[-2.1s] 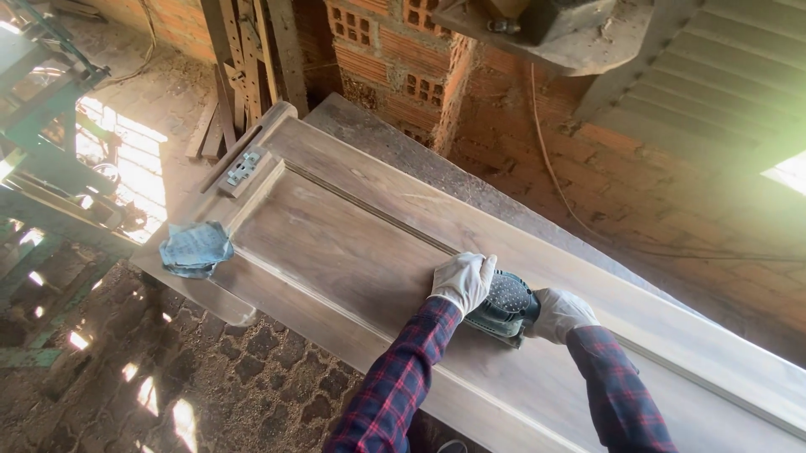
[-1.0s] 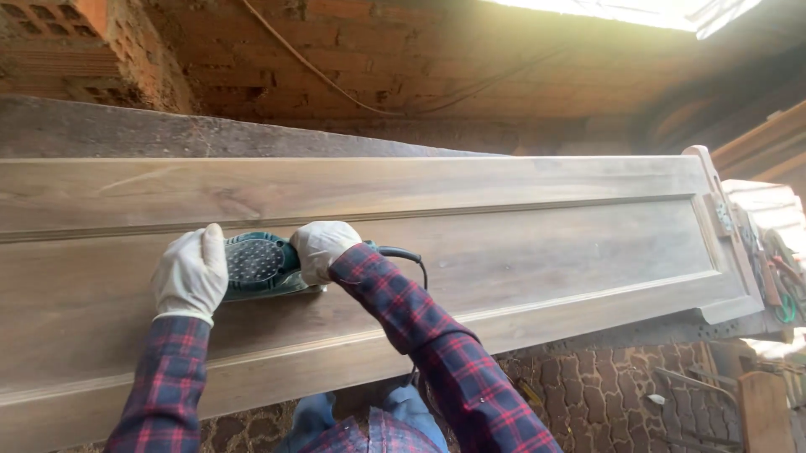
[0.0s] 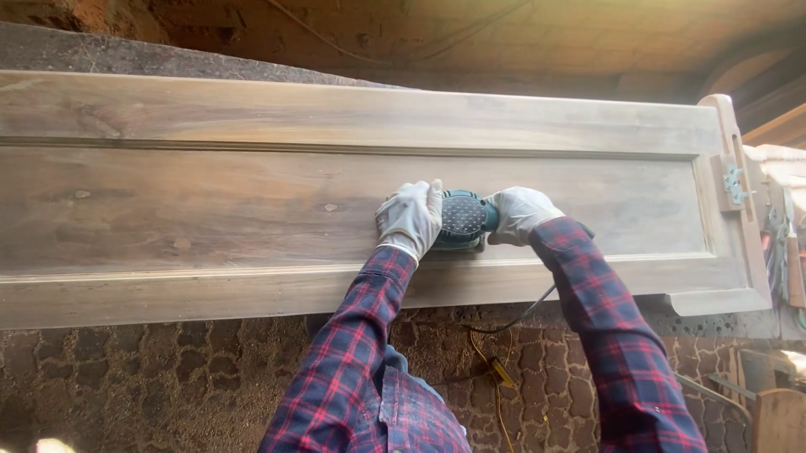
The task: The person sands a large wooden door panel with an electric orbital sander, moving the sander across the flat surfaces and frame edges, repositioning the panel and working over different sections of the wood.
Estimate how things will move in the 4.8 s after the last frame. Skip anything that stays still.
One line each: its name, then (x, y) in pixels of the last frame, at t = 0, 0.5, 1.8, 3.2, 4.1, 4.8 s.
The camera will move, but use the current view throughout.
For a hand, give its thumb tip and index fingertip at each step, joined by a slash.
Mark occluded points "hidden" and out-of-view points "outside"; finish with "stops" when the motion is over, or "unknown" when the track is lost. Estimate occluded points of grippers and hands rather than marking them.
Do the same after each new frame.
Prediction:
teal electric orbital sander: (460, 219) (451, 227) (485, 231) (702, 242) (656, 247) (574, 243)
left hand: (436, 180)/(427, 200) (426, 188)/(418, 208) (463, 194)/(449, 215) (702, 208)/(675, 231) (650, 211)/(625, 235) (567, 203)/(546, 232)
right hand: (492, 243)/(482, 223) (482, 250)/(473, 228) (523, 263)/(519, 242) (720, 256)/(705, 240) (677, 264)/(658, 245) (603, 263)/(582, 241)

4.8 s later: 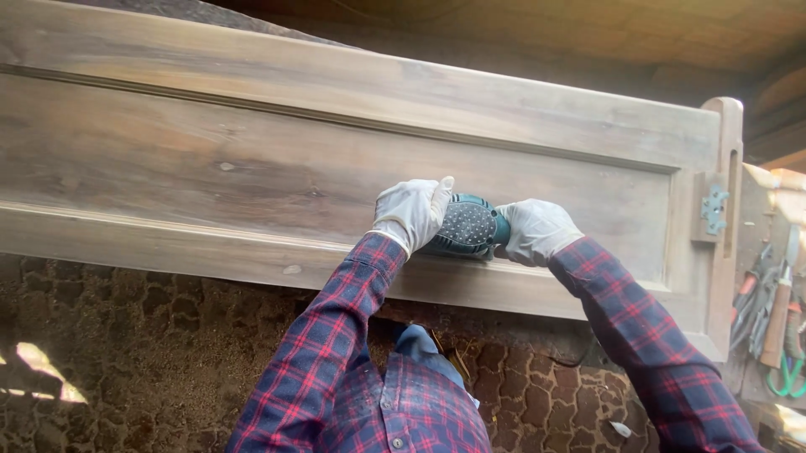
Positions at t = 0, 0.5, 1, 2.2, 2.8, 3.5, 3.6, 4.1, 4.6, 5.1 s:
teal electric orbital sander: (465, 225) (368, 208) (420, 207) (480, 166) (361, 158) (196, 135) (183, 134) (146, 141) (347, 163) (606, 191)
left hand: (449, 178)/(436, 209) (340, 158)/(340, 192) (397, 157)/(392, 185) (446, 108)/(447, 137) (312, 99)/(326, 126) (149, 81)/(171, 113) (138, 82)/(160, 115) (101, 111)/(131, 133) (314, 105)/(318, 132) (595, 138)/(571, 163)
right hand: (496, 253)/(484, 226) (399, 235)/(398, 214) (455, 234)/(444, 214) (511, 191)/(509, 172) (394, 183)/(395, 164) (222, 166)/(236, 144) (210, 166)/(220, 143) (199, 148)/(204, 147) (403, 181)/(406, 178) (650, 216)/(636, 203)

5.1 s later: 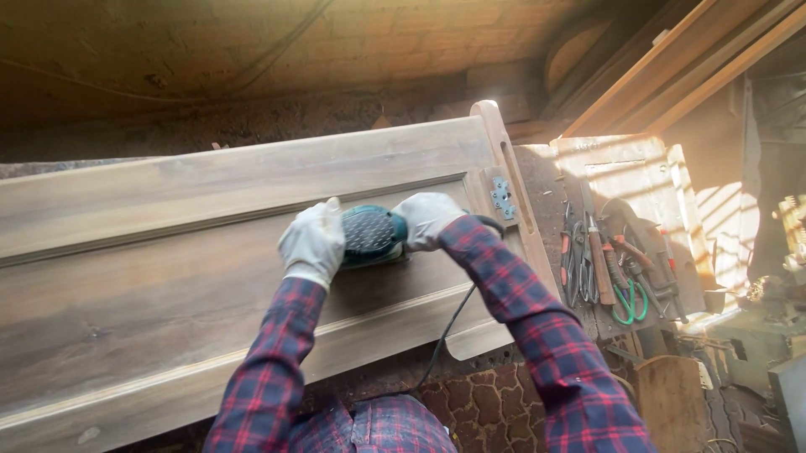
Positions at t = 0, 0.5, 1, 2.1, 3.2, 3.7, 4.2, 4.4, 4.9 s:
teal electric orbital sander: (370, 234) (435, 219) (459, 242) (462, 260) (446, 206) (453, 214) (464, 255) (466, 270) (425, 270)
left hand: (333, 199)/(333, 220) (408, 182)/(401, 203) (433, 214)/(424, 233) (438, 235)/(430, 253) (422, 178)/(416, 201) (428, 188)/(420, 209) (438, 231)/(430, 249) (438, 246)/(430, 264) (392, 247)/(389, 264)
right hand: (414, 242)/(405, 232) (467, 236)/(458, 218) (490, 253)/(478, 240) (494, 261)/(481, 251) (481, 211)/(465, 202) (491, 213)/(469, 204) (493, 253)/(475, 243) (490, 276)/(478, 263) (459, 277)/(445, 262)

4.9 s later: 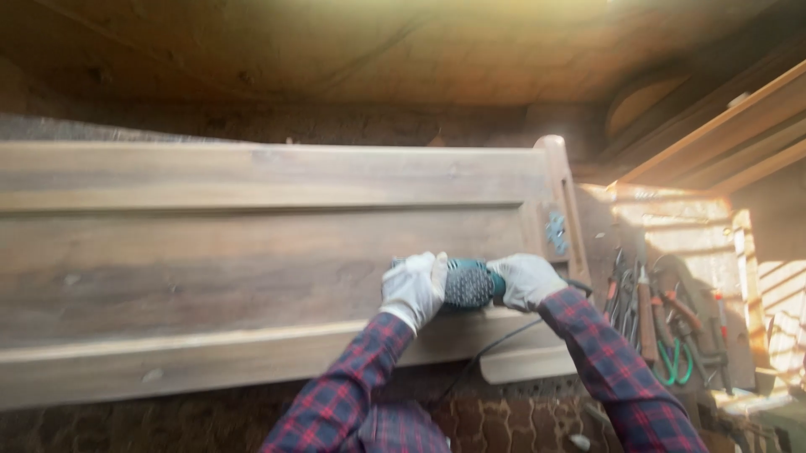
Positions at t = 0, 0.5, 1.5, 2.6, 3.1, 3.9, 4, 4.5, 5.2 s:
teal electric orbital sander: (467, 284) (346, 291) (475, 294) (442, 308) (304, 311) (347, 277) (388, 274) (511, 260) (416, 235)
left hand: (441, 256)/(434, 273) (309, 263)/(310, 284) (446, 267)/(438, 285) (405, 283)/(405, 303) (257, 286)/(266, 304) (313, 236)/(318, 257) (358, 235)/(355, 256) (486, 229)/(474, 246) (377, 204)/(379, 224)
right hand: (499, 297)/(487, 281) (393, 294)/(380, 282) (514, 300)/(497, 291) (475, 317)/(459, 297) (345, 319)/(333, 296) (387, 290)/(372, 273) (424, 290)/(410, 276) (529, 281)/(525, 258) (446, 253)/(432, 228)

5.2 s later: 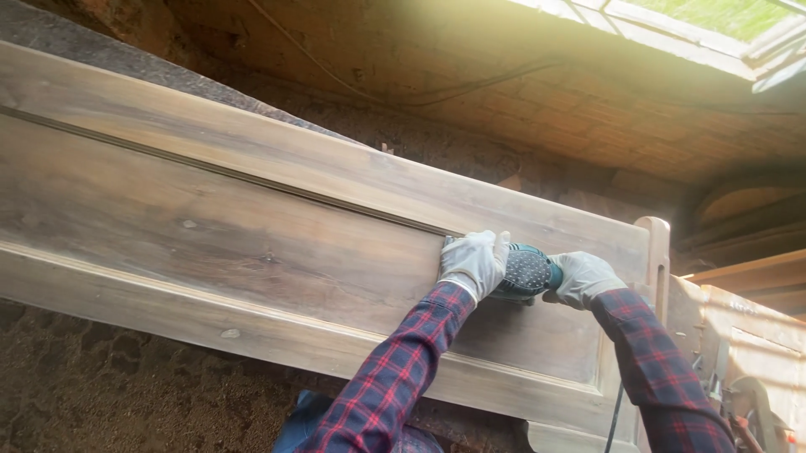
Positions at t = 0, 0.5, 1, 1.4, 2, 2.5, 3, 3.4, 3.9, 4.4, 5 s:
teal electric orbital sander: (525, 272) (390, 230) (292, 220) (377, 246) (565, 298) (583, 293) (595, 295) (597, 296) (593, 316) (592, 342) (572, 357)
left hand: (505, 232)/(493, 250) (364, 187)/(364, 201) (263, 182)/(265, 195) (350, 202)/(347, 221) (557, 258)/(534, 272) (577, 258)/(553, 271) (588, 261)/(563, 276) (593, 259)/(567, 274) (587, 283)/(560, 294) (587, 311)/(559, 321) (562, 316)/(544, 325)
right hand: (547, 299)/(536, 269) (423, 256)/(430, 240) (344, 241)/(343, 235) (423, 276)/(418, 260) (592, 326)/(583, 306) (608, 321)/(600, 301) (621, 320)/(610, 300) (627, 319)/(614, 300) (624, 337)/(605, 315) (612, 364)/(602, 340) (610, 380)/(597, 365)

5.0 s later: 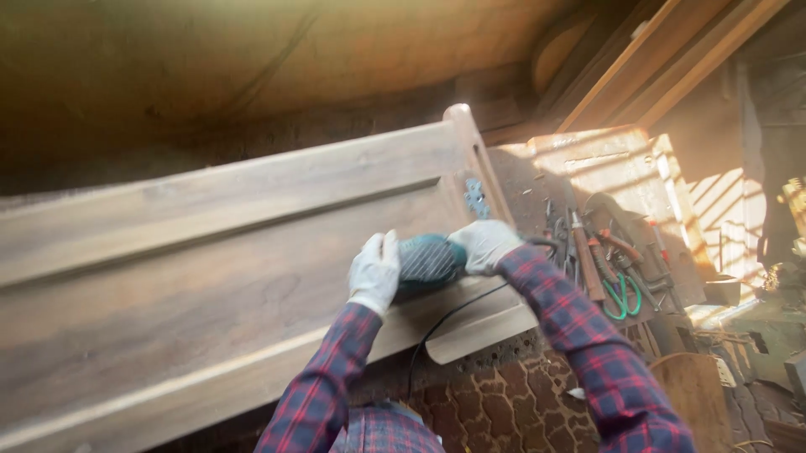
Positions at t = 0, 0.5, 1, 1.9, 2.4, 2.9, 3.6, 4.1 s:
teal electric orbital sander: (427, 262) (459, 360) (588, 276) (387, 138) (406, 136) (403, 134) (394, 123) (382, 132)
left hand: (392, 233)/(390, 248) (427, 310)/(433, 313) (291, 342)/(265, 306) (365, 75)/(363, 114) (382, 91)/(379, 123) (376, 98)/(376, 131) (360, 86)/(361, 122) (354, 89)/(353, 117)
right hand: (469, 261)/(457, 253) (478, 395)/(477, 368) (591, 325)/(598, 317) (424, 168)/(424, 146) (441, 155)/(426, 134) (439, 143)/(422, 128) (433, 128)/(415, 110) (409, 140)/(411, 134)

